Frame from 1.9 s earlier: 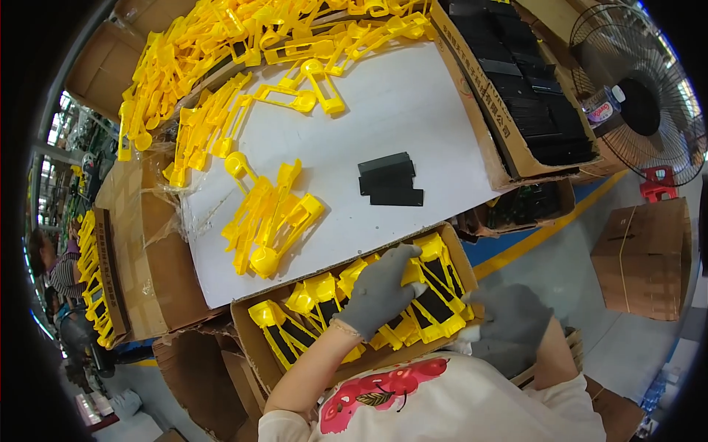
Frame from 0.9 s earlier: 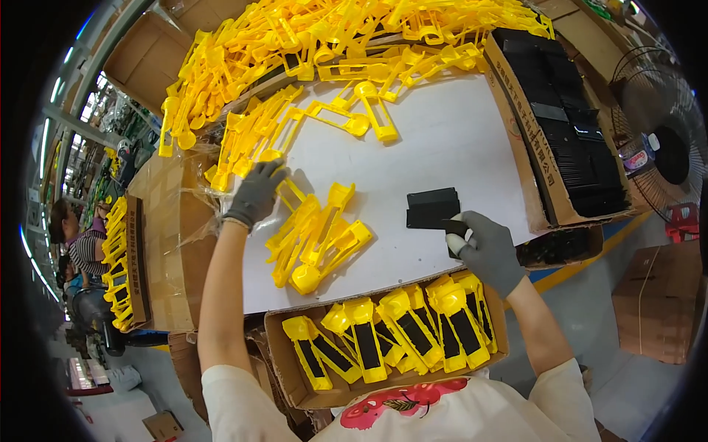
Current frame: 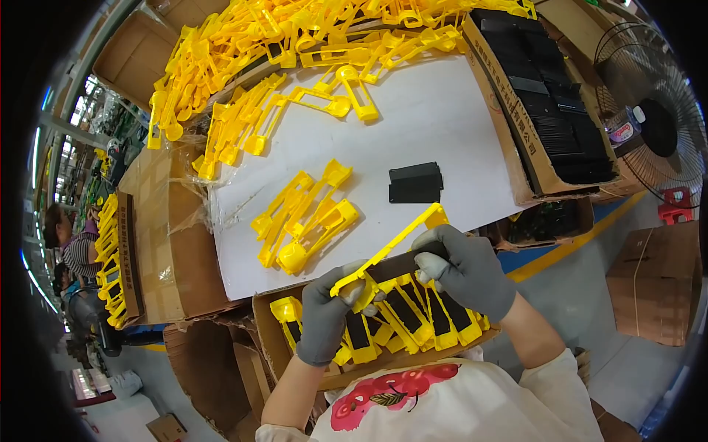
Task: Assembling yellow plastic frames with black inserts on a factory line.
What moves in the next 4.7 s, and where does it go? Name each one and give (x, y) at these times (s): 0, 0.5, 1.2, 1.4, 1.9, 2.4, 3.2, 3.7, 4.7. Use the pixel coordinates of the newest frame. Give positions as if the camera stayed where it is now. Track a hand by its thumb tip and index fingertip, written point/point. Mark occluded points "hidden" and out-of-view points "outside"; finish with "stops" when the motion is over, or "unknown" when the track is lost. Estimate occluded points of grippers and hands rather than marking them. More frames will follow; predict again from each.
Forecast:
yellow plastic frame: (387, 250) (392, 258) (418, 322) (415, 325) (398, 305) stops
black rectangular insert: (403, 263) (404, 267) (421, 327) (419, 326) (405, 310) stops
yellow plastic frame: (314, 201) (314, 201) (314, 201) (314, 201) (311, 195) (308, 190) (381, 254) (391, 263) (369, 320)
black rectangular insert: (414, 193) (414, 193) (414, 193) (414, 193) (414, 193) (405, 195) (395, 263) (403, 269) (371, 325)
left hand: (357, 287)/(361, 262) (367, 286)/(374, 270) (399, 326)/(401, 319) (391, 322)/(389, 309) (325, 192)/(350, 164) (309, 176)/(326, 155) (352, 282)/(358, 265) (370, 286)/(374, 272) (348, 315)/(336, 293)
right hand: (420, 258)/(420, 248) (415, 265)/(426, 253) (436, 333)/(448, 325) (440, 348)/(452, 329) (438, 223)/(440, 208) (404, 205)/(407, 187) (414, 255)/(413, 247) (406, 276)/(422, 257) (407, 305)/(418, 306)

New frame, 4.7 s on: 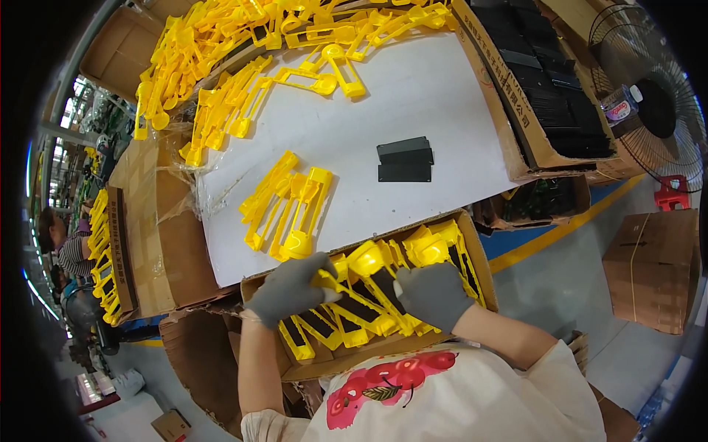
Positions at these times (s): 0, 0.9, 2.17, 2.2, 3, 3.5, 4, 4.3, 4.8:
yellow plastic frame: (308, 215) (316, 205) (378, 248) (379, 248) (378, 305) (395, 292) stops
black rectangular insert: (404, 173) (396, 173) (392, 255) (393, 255) (380, 306) (396, 299) stops
yellow plastic frame: (284, 215) (284, 215) (284, 215) (284, 215) (284, 215) (313, 197) (304, 204) (317, 199) (377, 235)
black rectangular insert: hidden hidden (406, 156) (406, 156) (406, 156) (402, 156) (398, 152) (406, 197) (391, 244)
left hand: (338, 296)/(325, 273) (293, 252)/(319, 223) (360, 275)/(361, 256) (361, 274)/(362, 255) (356, 304)/(352, 280) (312, 200)/(330, 172) (294, 194)/(295, 175) (294, 229)/(294, 213) (345, 267)/(353, 247)
right hand: (400, 285)/(412, 286) (396, 175)/(396, 163) (399, 258)/(409, 239) (399, 259)/(411, 237) (423, 316)/(435, 287) (415, 172)/(415, 160) (398, 166)/(401, 157) (426, 198)/(429, 191) (409, 241)/(409, 231)

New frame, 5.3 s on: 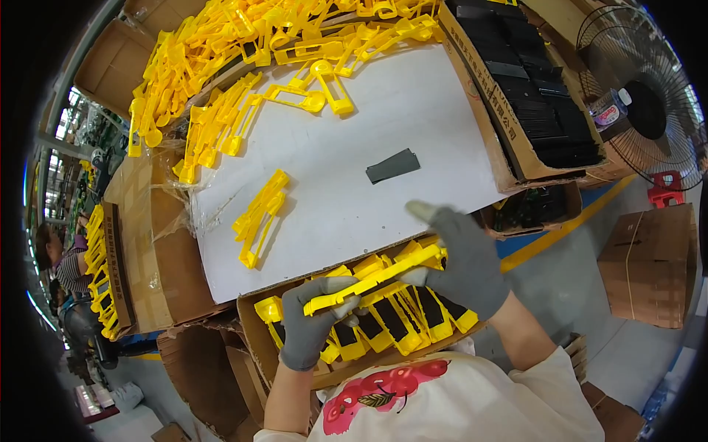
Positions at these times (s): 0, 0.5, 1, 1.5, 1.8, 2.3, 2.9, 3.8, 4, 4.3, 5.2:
yellow plastic frame: (374, 280) (344, 328) (334, 320) stops
black rectangular insert: (378, 285) (346, 330) stops
yellow plastic frame: (260, 203) (260, 203) (265, 196) (282, 196) (279, 201) (289, 214) (356, 257) (363, 256) (369, 258) (369, 261) (293, 347)
black rectangular insert: (393, 167) (393, 167) (393, 167) (388, 168) (389, 163) (398, 180) (371, 269) (375, 269) (377, 270) (379, 270) (299, 347)
left hand: (352, 298)/(351, 280) (321, 325)/(320, 308) (266, 226)/(263, 196) (288, 206)/(288, 170) (253, 226)/(247, 207) (265, 235)/(268, 221) (329, 285)/(335, 266) (334, 287)/(342, 267) (341, 288)/(349, 270) (348, 288)/(352, 270) (277, 347)/(280, 334)
right hand: (405, 262)/(418, 223) (403, 349)/(406, 317) (412, 211)/(415, 196) (407, 174)/(405, 159) (414, 176)/(415, 160) (424, 189)/(421, 184) (403, 260)/(406, 253) (412, 256)/(409, 249) (411, 261)/(408, 256) (408, 255)/(409, 249) (387, 334)/(385, 306)

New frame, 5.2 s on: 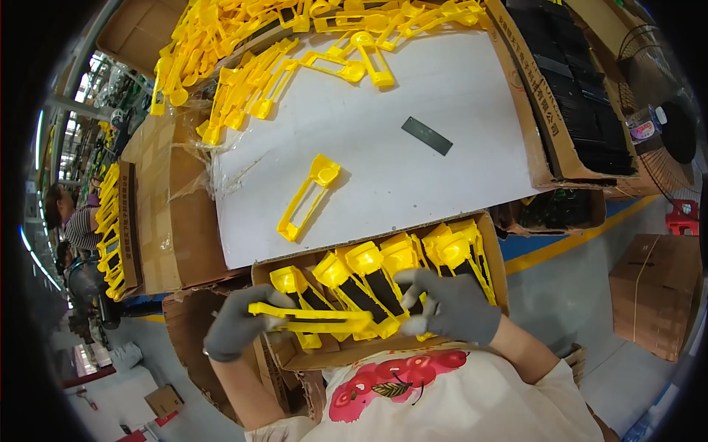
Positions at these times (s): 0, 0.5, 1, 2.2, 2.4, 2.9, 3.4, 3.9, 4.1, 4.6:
yellow plastic frame: (312, 318) (305, 305) (305, 305) (305, 305) (305, 305) hidden hidden hidden hidden hidden
black rectangular insert: (315, 319) (306, 308) (306, 308) hidden hidden hidden hidden hidden hidden hidden
yellow plastic frame: (308, 198) (317, 188) (296, 185) (375, 268) (367, 286) (301, 317) hidden hidden hidden hidden
black rectangular insert: (427, 136) (432, 134) (432, 148) (381, 274) (374, 290) (301, 313) hidden hidden hidden hidden
stack of black inserts: hidden hidden hidden hidden hidden (576, 34) (576, 34) (564, 25) stops
left hand: (292, 317)/(297, 304) (293, 196)/(317, 158) (281, 187)/(284, 176) (347, 285)/(350, 267) (349, 295)/(352, 277) (273, 308)/(273, 294) (248, 267)/(248, 257) (265, 245)/(257, 219) (268, 238)/(262, 214) (276, 240)/(271, 219)
right hand: (408, 315)/(409, 285) (438, 156)/(449, 143) (445, 156)/(450, 156) (417, 259)/(428, 210) (414, 282)/(414, 269) (420, 286)/(420, 237) (581, 58)/(567, 10) (576, 52)/(549, 4) stops

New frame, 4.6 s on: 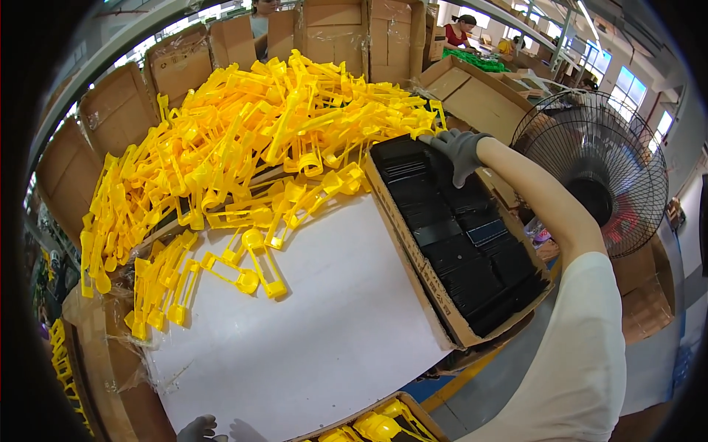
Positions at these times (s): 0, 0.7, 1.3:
stack of black inserts: (445, 164) (446, 145) (344, 322)
left hand: (222, 438)/(212, 420) (219, 433)/(207, 415) (242, 170)/(219, 131)
right hand: (462, 185)/(426, 137) (461, 186)/(435, 110) (376, 342)/(324, 303)

